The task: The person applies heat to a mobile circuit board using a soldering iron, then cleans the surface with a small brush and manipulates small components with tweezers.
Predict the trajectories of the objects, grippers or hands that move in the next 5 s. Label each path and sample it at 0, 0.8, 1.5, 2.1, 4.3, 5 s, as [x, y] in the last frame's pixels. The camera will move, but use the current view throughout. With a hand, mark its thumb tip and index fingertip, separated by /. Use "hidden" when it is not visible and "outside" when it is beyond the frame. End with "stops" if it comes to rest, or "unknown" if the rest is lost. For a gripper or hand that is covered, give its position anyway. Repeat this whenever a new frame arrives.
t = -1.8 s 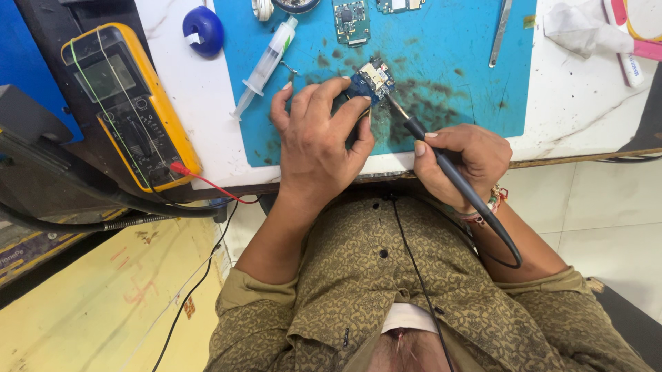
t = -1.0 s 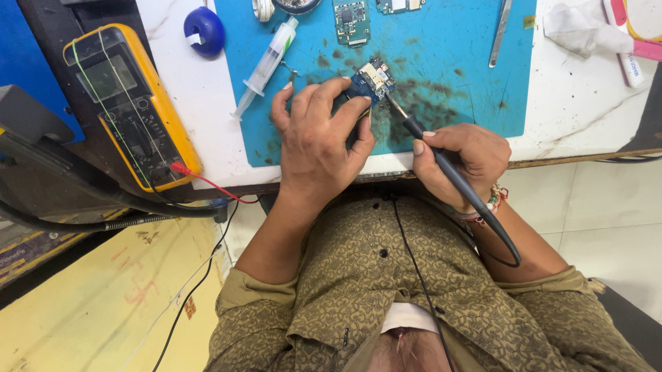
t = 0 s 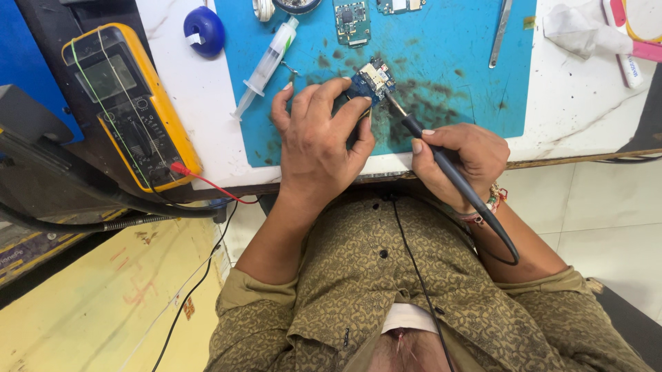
soldering iron with dark handle: [437, 154] [438, 161] [434, 159] [433, 158] hidden outside
blue phone circuit board: [362, 91] [363, 89] [362, 89] [363, 90] [333, 103] [384, 109]
left hand: [368, 123]/[364, 101] [368, 123]/[364, 101] [368, 122]/[364, 102] [368, 122]/[364, 102] [372, 178]/[372, 168] [378, 153]/[351, 115]

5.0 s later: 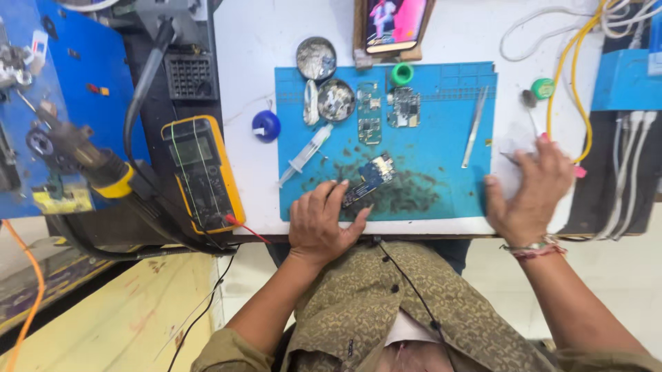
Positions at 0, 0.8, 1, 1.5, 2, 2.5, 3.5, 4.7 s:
blue phone circuit board: [367, 181] [358, 152] [357, 163] [370, 172] [372, 179] [375, 175] stops
white and pink toothbrush: [539, 132] [539, 132] [532, 118] [570, 126] [434, 222] [433, 210] [430, 205] [437, 209]
left hand: [362, 211]/[343, 183] [356, 178]/[336, 150] [357, 186]/[337, 158] [362, 191]/[362, 171] [365, 196]/[366, 171] [355, 196]/[369, 170] [351, 201]/[371, 171] [346, 200]/[368, 169]
right hand: [489, 179]/[519, 157] [518, 122]/[534, 108] [524, 118]/[527, 107] [551, 104]/[549, 100] [428, 191]/[416, 186] stops

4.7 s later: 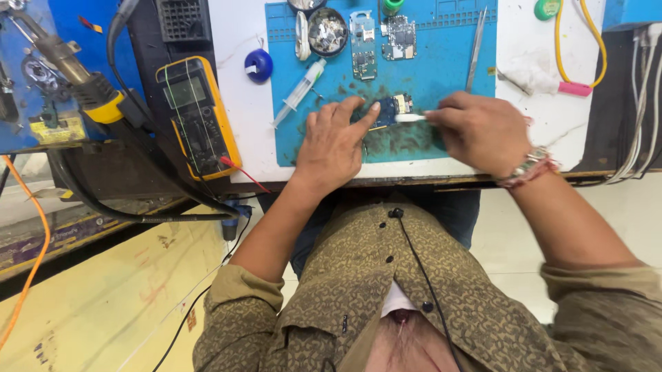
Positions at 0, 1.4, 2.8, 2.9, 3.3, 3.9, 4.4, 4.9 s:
white and pink toothbrush: [445, 118] [401, 36] [413, 136] [426, 139] [405, 125] [416, 102] [502, 67] [502, 67]
left hand: [354, 141]/[376, 106] [370, 137]/[371, 109] [368, 142]/[368, 114] [368, 143]/[366, 112] [368, 133]/[365, 117] [372, 134]/[370, 119] [376, 138]/[364, 121] [369, 138]/[390, 104]
right hand: [436, 127]/[423, 120] [397, 36]/[394, 24] [411, 142]/[404, 135] [420, 140]/[413, 134] [399, 136]/[387, 121] [414, 100]/[404, 90] [395, 136]/[395, 121] [444, 81]/[457, 71]

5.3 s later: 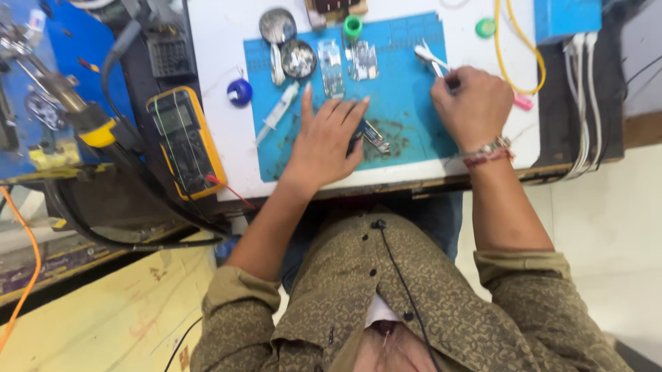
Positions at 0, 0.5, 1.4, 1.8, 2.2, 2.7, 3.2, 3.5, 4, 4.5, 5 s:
blue phone circuit board: [367, 133] [355, 213] [360, 106] [358, 103] [359, 104] [360, 104] [360, 101] [362, 105] [361, 104] stops
white and pink toothbrush: [447, 72] [470, 37] stops
metal tweezers: [431, 59] [408, 182] [370, 109] [364, 99] [363, 98] [366, 102] [371, 114] [371, 133] [411, 78] [358, 67] [354, 63]
left hand: [357, 146]/[363, 102] [348, 227]/[337, 197] [353, 133]/[345, 88] [352, 129]/[346, 88] [352, 129]/[346, 90] [354, 131]/[347, 91] [362, 132]/[356, 120] [358, 138]/[352, 131] [352, 132]/[337, 108] [345, 125]/[350, 96] [342, 125]/[351, 94]
right hand: [439, 79]/[448, 81] [398, 176]/[401, 176] [377, 114]/[380, 108] [377, 111]/[380, 108] [377, 112]/[380, 109] [376, 114]/[381, 112] [382, 125]/[384, 119] [397, 141]/[392, 128] [420, 90]/[426, 83] [371, 78]/[380, 70] [372, 82]/[381, 75]

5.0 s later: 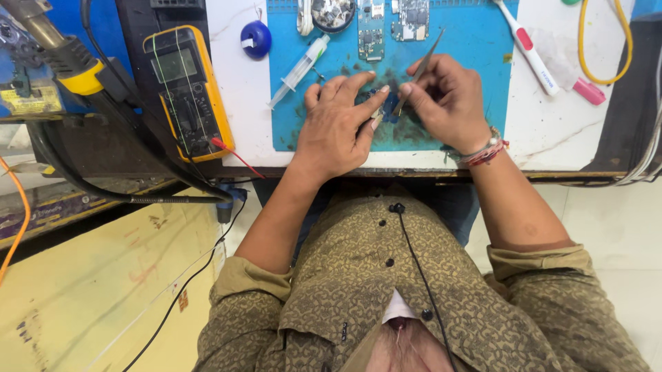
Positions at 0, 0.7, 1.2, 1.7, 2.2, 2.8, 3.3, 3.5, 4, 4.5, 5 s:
metal tweezers: [419, 72] [415, 77] [418, 77] [425, 72] [424, 63] [405, 80] [417, 70] [408, 82] [418, 68] [405, 81] [405, 83]
right hand: [409, 81]/[420, 74] [404, 85]/[416, 80] [405, 86]/[416, 81] [403, 92]/[412, 86] [400, 86]/[409, 82] [400, 81]/[415, 78] [400, 82]/[411, 79] [401, 87]/[407, 79] [399, 86]/[408, 79] [399, 88]/[406, 82] [400, 87]/[410, 89]

